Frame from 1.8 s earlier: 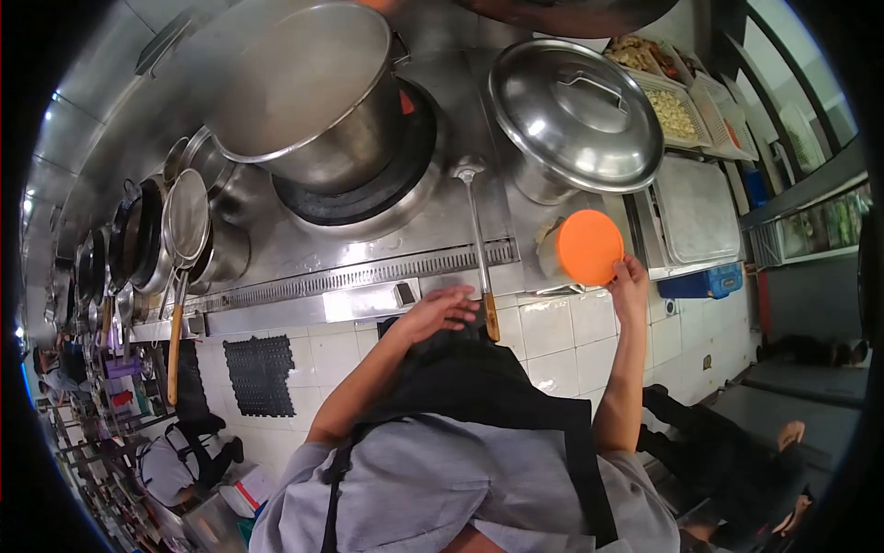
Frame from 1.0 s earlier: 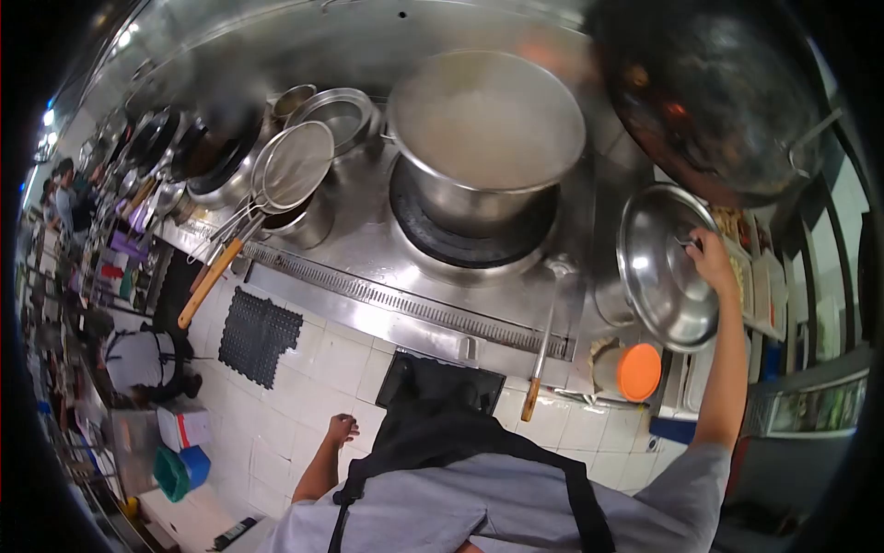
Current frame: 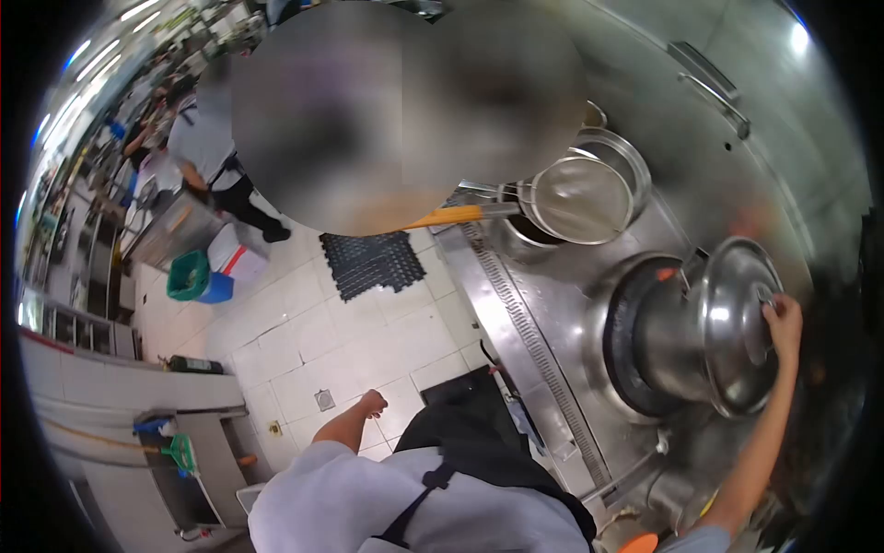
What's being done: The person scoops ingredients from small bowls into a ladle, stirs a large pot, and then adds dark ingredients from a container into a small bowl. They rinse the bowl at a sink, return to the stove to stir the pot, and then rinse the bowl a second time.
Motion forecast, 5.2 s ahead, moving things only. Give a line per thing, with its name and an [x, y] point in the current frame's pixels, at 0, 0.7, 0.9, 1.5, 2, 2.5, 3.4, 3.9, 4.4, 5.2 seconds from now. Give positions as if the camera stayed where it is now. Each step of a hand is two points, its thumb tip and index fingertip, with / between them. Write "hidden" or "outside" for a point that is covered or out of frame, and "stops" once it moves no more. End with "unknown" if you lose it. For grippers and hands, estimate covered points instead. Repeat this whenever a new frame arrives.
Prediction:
large steel pot lid: [742, 326] hidden hidden hidden [735, 361] [735, 361] [735, 361] [735, 361] [735, 361] hidden
round orange plastic lid: [638, 545] [638, 545] [638, 540] [610, 545] [590, 548] outside [619, 528] [619, 528] [619, 528] hidden
translucent plastic spice container: [625, 534] [625, 534] [630, 531] [601, 524] [589, 520] [591, 509] [596, 497] [635, 541] hidden hidden
left hand: [386, 406]/[384, 408] [451, 417]/[448, 418] [524, 468]/[518, 466] [627, 505]/[623, 511] [618, 518]/[625, 506] [612, 495]/[616, 494] [613, 481]/[625, 478] [565, 489]/[564, 480] [368, 452]/[370, 451] [226, 328]/[232, 328]
right hand: [770, 309]/[779, 296] outside outside outside/[638, 548] [617, 552]/[622, 549] outside [628, 538]/[628, 524] outside/[636, 552] [617, 539]/[624, 528] [273, 302]/[281, 291]

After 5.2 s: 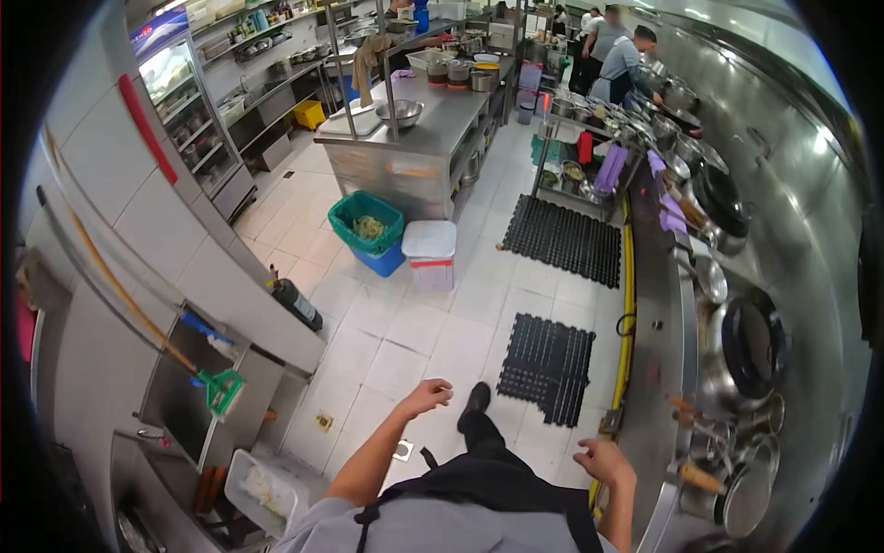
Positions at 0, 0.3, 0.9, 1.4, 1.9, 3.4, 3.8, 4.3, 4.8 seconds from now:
small steel bowl: hidden hidden hidden hidden hidden hidden [471, 41] [485, 107] [547, 201]
left hand: [453, 393]/[452, 391] [349, 403]/[349, 406] [431, 161]/[430, 163] [372, 103]/[361, 106] [365, 106]/[356, 113] [437, 29]/[433, 32] [491, 63]/[485, 68] [501, 115]/[496, 118] [557, 188]/[555, 193]
right hand: [576, 458]/[581, 445] [526, 243]/[525, 234] [539, 155]/[541, 157] [518, 87]/[516, 87] [506, 50]/[506, 52] [456, 37]/[455, 39] [479, 39]/[477, 41] [486, 97]/[487, 94] [454, 184]/[452, 196]

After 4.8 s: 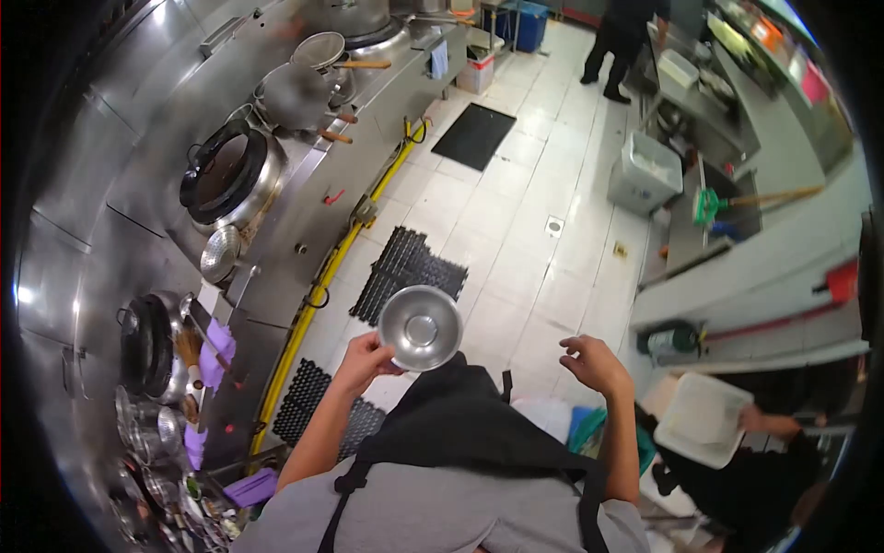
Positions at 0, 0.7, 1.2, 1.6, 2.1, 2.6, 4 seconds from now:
small steel bowl: [420, 328] [543, 86] [501, 48] [476, 22] [459, 10] [459, 8] [461, 0]
left hand: [395, 348]/[399, 346] [528, 94]/[527, 98] [497, 53]/[497, 55] [473, 26]/[473, 28] [460, 10]/[460, 11] [462, 6]/[462, 6] [463, 1]/[463, 3]
right hand: [565, 360]/[565, 346] [628, 209]/[630, 211] [561, 46]/[557, 44] [531, 39]/[527, 38] outside [459, 7]/[454, 9] outside

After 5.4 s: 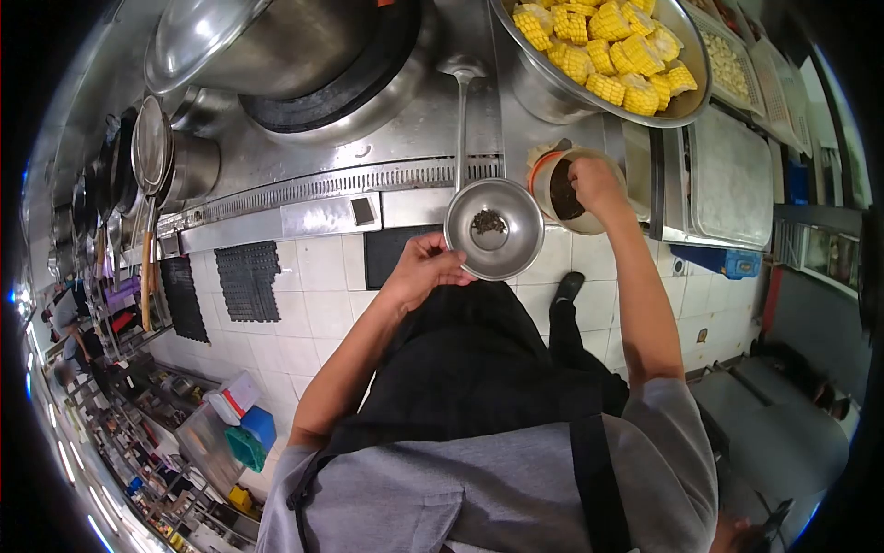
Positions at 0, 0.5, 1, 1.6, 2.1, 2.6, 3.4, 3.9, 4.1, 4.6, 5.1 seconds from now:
round orange plastic lid: [555, 182] [555, 182] [555, 182] [555, 182] [555, 182] [555, 182] [521, 165] [589, 175] [589, 175] [592, 187] [361, 214]
translucent plastic spice container: [579, 191] [579, 191] [579, 191] [579, 191] [581, 189] [591, 183] [623, 213] [586, 199] [581, 196] [569, 207] [349, 261]
small steel bowl: [493, 228] [496, 226] [502, 226] [480, 222] [427, 188] [409, 145] stops
pinch of dark peppercorns: [488, 223] [492, 219] [499, 222] [481, 220] [426, 187] [406, 151] [413, 148] stops
left hand: [465, 253]/[457, 257] [467, 251]/[460, 254] [471, 250]/[469, 252] [452, 248]/[453, 247] [405, 221]/[405, 222] [394, 170]/[388, 168] [495, 169]/[493, 161] [571, 223]/[576, 215] [590, 190]/[591, 157] [537, 181]/[521, 151] [298, 262]/[355, 237]
right hand: [579, 182]/[574, 178] [545, 210]/[540, 202] [537, 217]/[529, 203] [575, 184]/[579, 184] [624, 201]/[638, 191] [631, 197]/[624, 202] [656, 232]/[647, 236] [647, 194]/[617, 201] [630, 191]/[612, 202] [622, 207]/[623, 206] [328, 252]/[325, 219]

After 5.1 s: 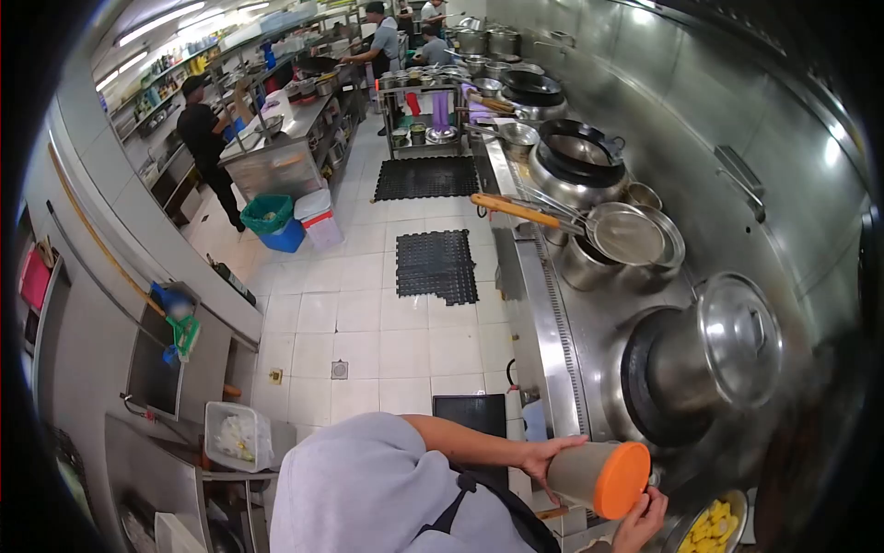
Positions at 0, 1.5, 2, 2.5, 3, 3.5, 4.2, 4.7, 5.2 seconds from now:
round orange plastic lid: [623, 480] [596, 542] outside [499, 358] [393, 180] [347, 135] [371, 89] [348, 59] [373, 41]
translucent plastic spice container: [591, 474] [583, 520] outside [482, 364] [402, 200] [353, 151] [376, 100] [352, 68] [373, 50]
small steel bowl: [610, 464] [610, 464] [615, 458] [412, 298] [314, 214] [308, 177] [339, 89] [320, 80] [332, 57]
pinch of dark peppercorns: [604, 461] [604, 461] [609, 455] [410, 296] [315, 215] [308, 176] [339, 88] [321, 79] [332, 57]
left hand: [584, 435]/[594, 468] [595, 465]/[587, 474] [605, 446]/[602, 445] [393, 296]/[400, 299] [302, 229]/[302, 231] [300, 184]/[296, 185] [329, 95]/[328, 97] [313, 82]/[313, 83] [325, 60]/[324, 61]
right hand: [645, 494]/[652, 486] outside/[603, 550] outside [531, 366]/[536, 369] [422, 186]/[426, 189] [363, 141]/[365, 142] [386, 93]/[388, 95] [359, 62]/[360, 65] [383, 44]/[383, 46]

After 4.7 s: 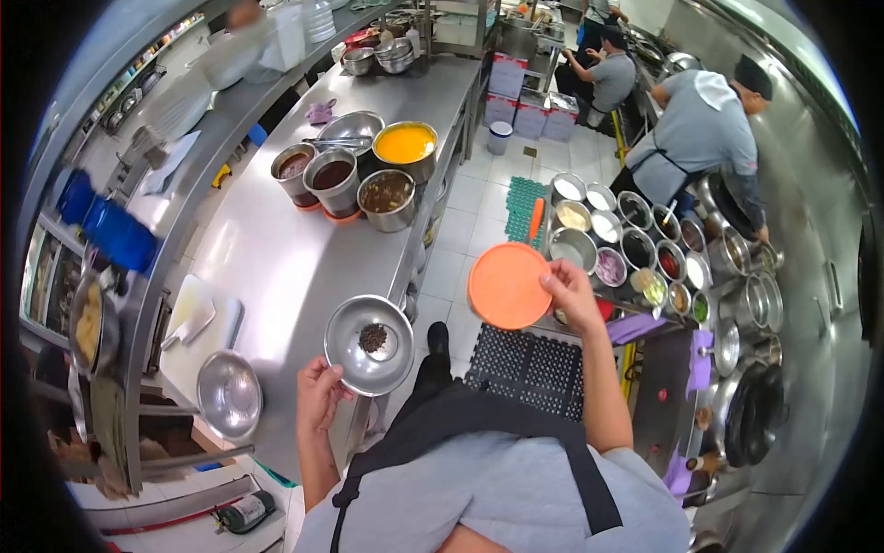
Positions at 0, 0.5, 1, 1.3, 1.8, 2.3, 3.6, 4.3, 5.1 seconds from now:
round orange plastic lid: [511, 286] [609, 147] [548, 76] [521, 75] [508, 69] hidden hidden hidden hidden
translucent plastic spice container: [508, 293] [580, 145] [540, 85] [519, 81] [509, 76] hidden hidden hidden hidden
small steel bowl: [369, 344] [434, 123] [457, 63] [473, 53] [480, 44] [475, 55] [501, 239] [530, 453] outside
pinch of dark peppercorns: [372, 337] [436, 120] [460, 64] [475, 54] [481, 44] [476, 56] [500, 233] [522, 453] outside
left hand: [339, 368]/[338, 367] [402, 139]/[400, 142] [433, 72]/[432, 74] [453, 60]/[452, 61] [467, 48]/[467, 48] [478, 56]/[478, 56] [532, 224]/[532, 228] [559, 431]/[557, 432] outside
right hand: [544, 276]/[542, 273] [625, 155]/[621, 156] [564, 72]/[563, 77] [534, 72]/[535, 77] [519, 68]/[520, 72] [478, 68]/[479, 69] [393, 63]/[374, 76] [322, 344]/[315, 358] outside

